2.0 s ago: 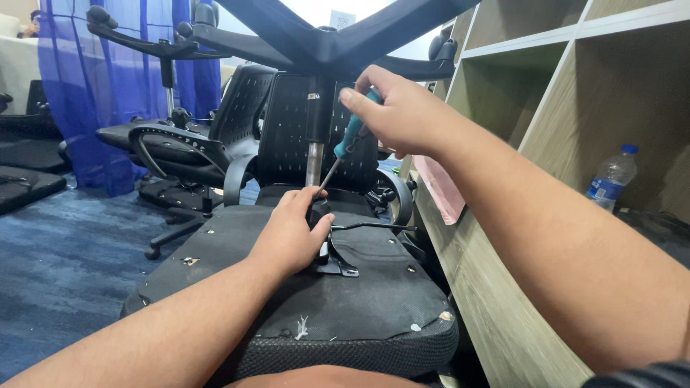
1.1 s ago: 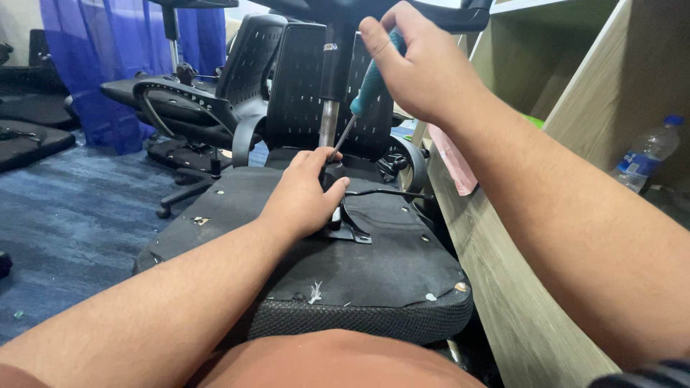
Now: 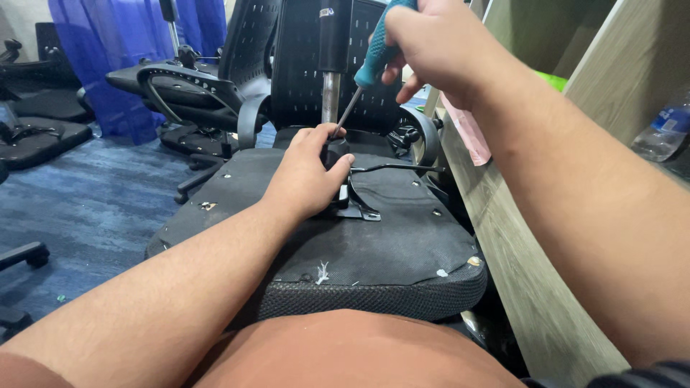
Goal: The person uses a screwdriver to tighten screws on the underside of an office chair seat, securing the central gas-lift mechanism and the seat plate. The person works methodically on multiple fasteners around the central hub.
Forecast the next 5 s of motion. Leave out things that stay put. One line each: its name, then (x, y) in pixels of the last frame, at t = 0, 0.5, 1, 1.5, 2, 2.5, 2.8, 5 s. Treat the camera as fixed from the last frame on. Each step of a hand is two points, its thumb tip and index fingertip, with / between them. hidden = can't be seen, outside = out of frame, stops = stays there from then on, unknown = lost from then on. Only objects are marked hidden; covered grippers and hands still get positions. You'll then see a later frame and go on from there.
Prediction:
right hand: (388, 20)/(382, 42) (381, 5)/(387, 10) (381, 18)/(388, 20) (382, 27)/(380, 27) (389, 33)/(377, 25) (376, 19)/(374, 12) (386, 27)/(375, 13) (384, 22)/(381, 44)

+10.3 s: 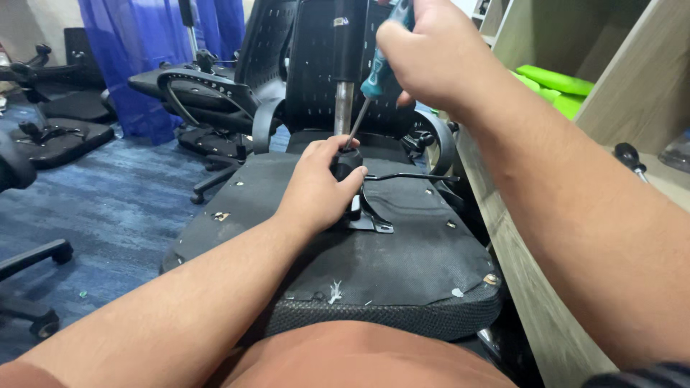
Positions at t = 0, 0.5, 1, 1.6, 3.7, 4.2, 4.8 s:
right hand: (386, 23)/(384, 24) (383, 34)/(395, 35) unknown

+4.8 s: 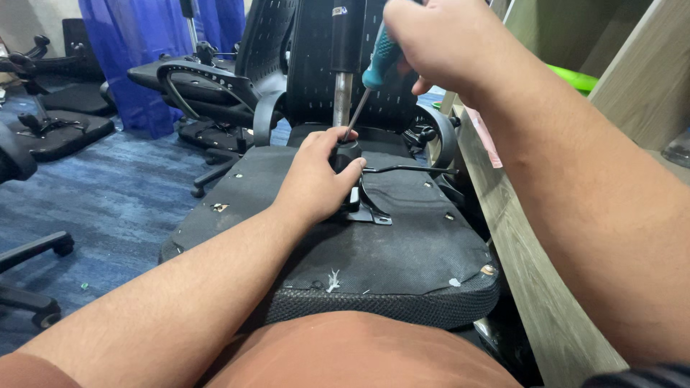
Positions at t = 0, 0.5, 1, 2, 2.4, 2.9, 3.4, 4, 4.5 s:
teal-handled screwdriver: (377, 70) (378, 71) (378, 71) (378, 71) (379, 71) (371, 63) (362, 55) (367, 65) (369, 72)
left hand: (362, 165)/(353, 135) (361, 165)/(353, 135) (360, 164)/(353, 136) (360, 166)/(352, 137) (361, 165)/(352, 136) (365, 162)/(343, 136) (364, 163)/(343, 141) (362, 173)/(346, 152) (359, 172)/(342, 151)
right hand: (394, 19)/(400, 49) (389, 6)/(398, 26) unknown

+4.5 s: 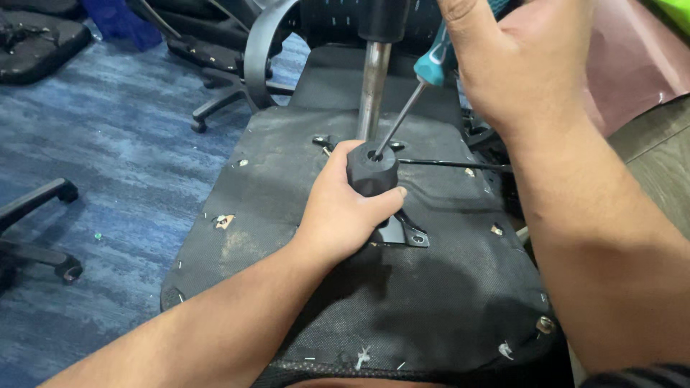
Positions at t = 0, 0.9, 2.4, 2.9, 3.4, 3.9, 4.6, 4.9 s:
teal-handled screwdriver: (432, 65) (450, 80) (429, 155) (441, 157) (441, 156) (443, 160) (492, 115) (501, 111)
black chair seat with gas lift and wheeled base: (372, 246) (372, 246) (372, 233) (378, 229) (378, 229) (380, 230) stops
left hand: (400, 196)/(376, 156) (301, 127)/(265, 89) (277, 96)/(265, 91) (277, 103)/(270, 101) (284, 96)/(257, 57) (278, 100)/(253, 60) (360, 99)/(351, 79) (389, 131)/(396, 149)
right hand: outside (473, 15)/(479, 11) (407, 99)/(383, 106) (413, 104)/(398, 103) (411, 100)/(395, 101) (408, 103)/(394, 102) (541, 58)/(522, 76) (570, 57)/(556, 72)

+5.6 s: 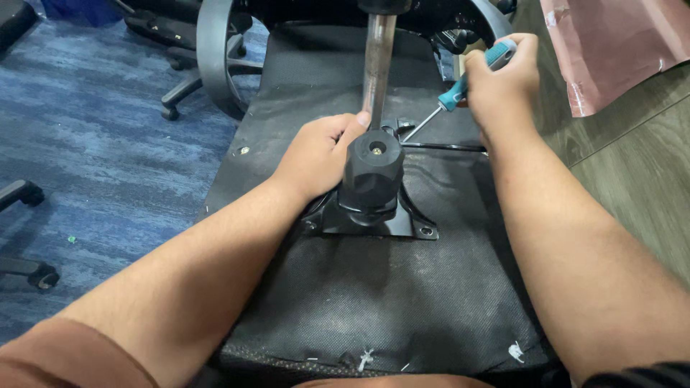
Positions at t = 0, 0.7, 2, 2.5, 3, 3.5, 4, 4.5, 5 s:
teal-handled screwdriver: (456, 94) (452, 94) (451, 107) stops
left hand: (366, 119)/(366, 135) (351, 48)/(389, 93) (411, 148)/(414, 145) (411, 150)/(409, 153) stops
right hand: (472, 52)/(497, 43) (483, 55)/(491, 45) (469, 80)/(489, 57) (480, 79)/(486, 65) (487, 74)/(490, 65) (480, 65)/(490, 62) (482, 63)/(491, 62) (476, 71)/(492, 57) (486, 83)/(498, 68)

